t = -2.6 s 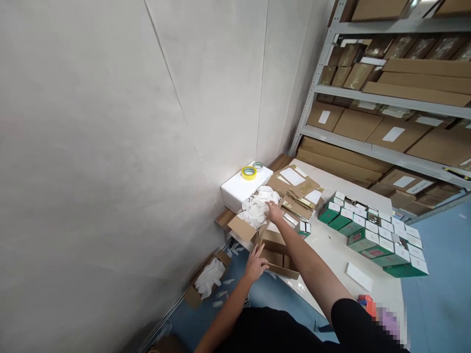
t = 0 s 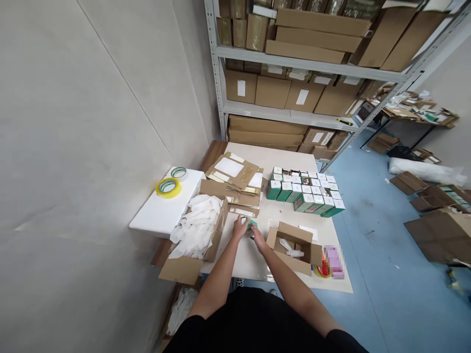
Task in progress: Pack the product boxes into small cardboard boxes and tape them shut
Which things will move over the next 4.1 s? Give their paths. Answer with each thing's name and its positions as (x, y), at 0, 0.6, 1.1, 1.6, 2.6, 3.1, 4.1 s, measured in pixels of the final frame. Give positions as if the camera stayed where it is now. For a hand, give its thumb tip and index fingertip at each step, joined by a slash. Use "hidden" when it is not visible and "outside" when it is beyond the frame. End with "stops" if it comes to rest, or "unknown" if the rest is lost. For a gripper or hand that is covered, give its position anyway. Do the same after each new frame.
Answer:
small cardboard box: (294, 247) (294, 247) (294, 247) (294, 247) (282, 249) (250, 256) (240, 247)
green and white product box: (250, 227) (248, 219) (289, 228) (295, 248) (282, 253) (252, 260) (232, 250)
left hand: (248, 219)/(240, 214) (241, 216)/(236, 206) (274, 221)/(272, 214) (283, 244)/(285, 234) (271, 264)/(270, 262) (245, 277)/(246, 277) (235, 260)/(237, 260)

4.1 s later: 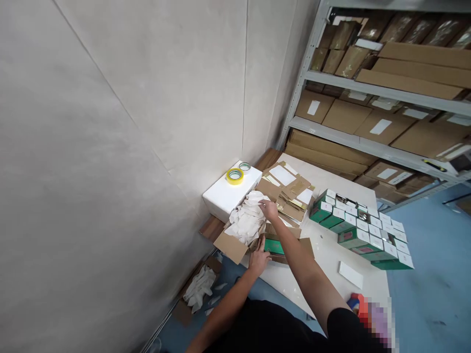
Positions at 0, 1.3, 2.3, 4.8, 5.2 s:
small cardboard box: (280, 249) (315, 269) (313, 265) (308, 266) (308, 264)
green and white product box: (274, 247) (337, 278) (337, 278) hidden hidden
orange and blue tape dispenser: (358, 307) (358, 307) (358, 307) (350, 272) (331, 276)
bunch of white packing strips: (258, 201) (325, 271) (325, 271) hidden hidden
left hand: (270, 259)/(271, 260) (299, 268)/(293, 254) (301, 266)/(297, 255) (303, 274)/(305, 265) (304, 277)/(307, 266)
right hand: (260, 205)/(258, 203) (347, 298)/(351, 289) (328, 282)/(328, 275) (342, 279)/(341, 266) (325, 286)/(324, 271)

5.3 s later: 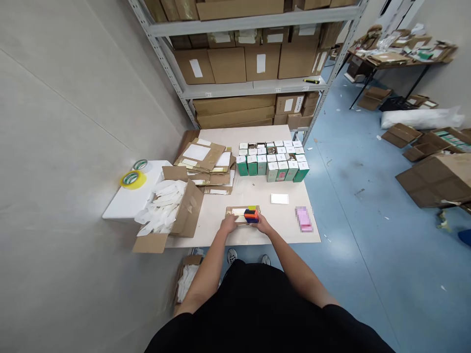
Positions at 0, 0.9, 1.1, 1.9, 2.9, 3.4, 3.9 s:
orange and blue tape dispenser: (251, 216) (253, 222) (253, 224) (253, 223) (251, 217) (252, 215) (241, 213)
left hand: (237, 225)/(239, 215) (250, 219)/(251, 218) (250, 220)/(251, 218) unknown
right hand: (248, 225)/(247, 214) (252, 229)/(250, 222) (252, 229)/(251, 224) (253, 230)/(252, 225) (249, 224)/(249, 218) (251, 216)/(255, 217) (240, 217)/(248, 215)

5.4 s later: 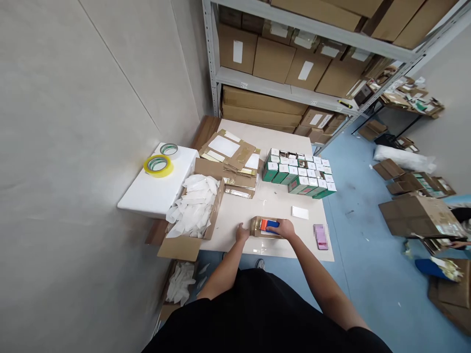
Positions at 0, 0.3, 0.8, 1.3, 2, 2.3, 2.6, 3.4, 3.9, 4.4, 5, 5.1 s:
small cardboard box: (266, 227) (266, 228) (267, 227) (269, 226) (271, 225) (271, 225) (271, 224) (269, 223) (256, 217) (247, 217) (268, 220) (271, 220)
orange and blue tape dispenser: (269, 226) (268, 225) (268, 223) (295, 227) (300, 228) (307, 229) (298, 229) (299, 233) (281, 222) (251, 212) (274, 215) (280, 216)
right hand: (267, 227)/(275, 227) (268, 226)/(275, 225) (267, 227)/(275, 223) (293, 228)/(300, 225) (300, 230)/(306, 229) (306, 231)/(313, 229) (298, 230)/(304, 228) (298, 232)/(303, 235) (280, 221)/(288, 227) (250, 212)/(260, 211) (272, 214)/(282, 214) (277, 215)/(286, 216)

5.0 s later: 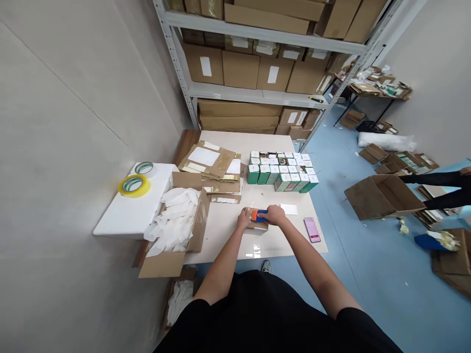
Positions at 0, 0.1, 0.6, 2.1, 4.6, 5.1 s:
small cardboard box: (257, 222) (260, 222) (261, 218) (254, 222) (243, 220) (242, 219)
orange and blue tape dispenser: (260, 216) (265, 216) (288, 222) (251, 219) (251, 214) (269, 219)
left hand: (249, 207)/(249, 210) (253, 207)/(252, 209) (254, 206)/(252, 209) (242, 212)/(241, 212) (231, 210)/(232, 209) (230, 210)/(231, 210)
right hand: (257, 215)/(268, 214) (261, 215)/(272, 215) (287, 220)/(296, 224) (249, 220)/(258, 215) (248, 216)/(258, 210) (267, 220)/(275, 215)

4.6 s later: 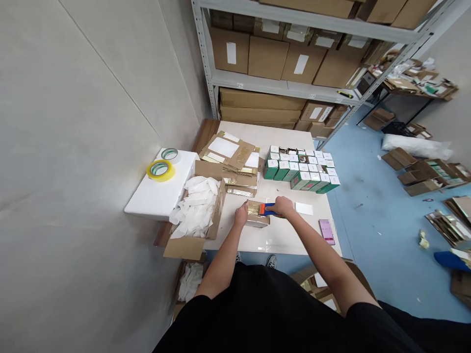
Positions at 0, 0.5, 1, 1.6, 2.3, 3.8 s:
small cardboard box: (257, 214) (256, 212) (254, 213) (253, 212) (273, 206) (274, 203)
orange and blue tape dispenser: (267, 209) (285, 216) (278, 219) (302, 227) stops
left hand: (248, 203)/(248, 202) (246, 203)/(247, 203) (246, 204)/(246, 204) (245, 204)/(244, 203) (264, 208)/(263, 199) (296, 204)/(295, 205)
right hand: (266, 211)/(276, 205) (284, 216)/(292, 212) (277, 217)/(281, 216) (294, 220)/(291, 219) (288, 209)/(285, 211) (306, 214)/(302, 207)

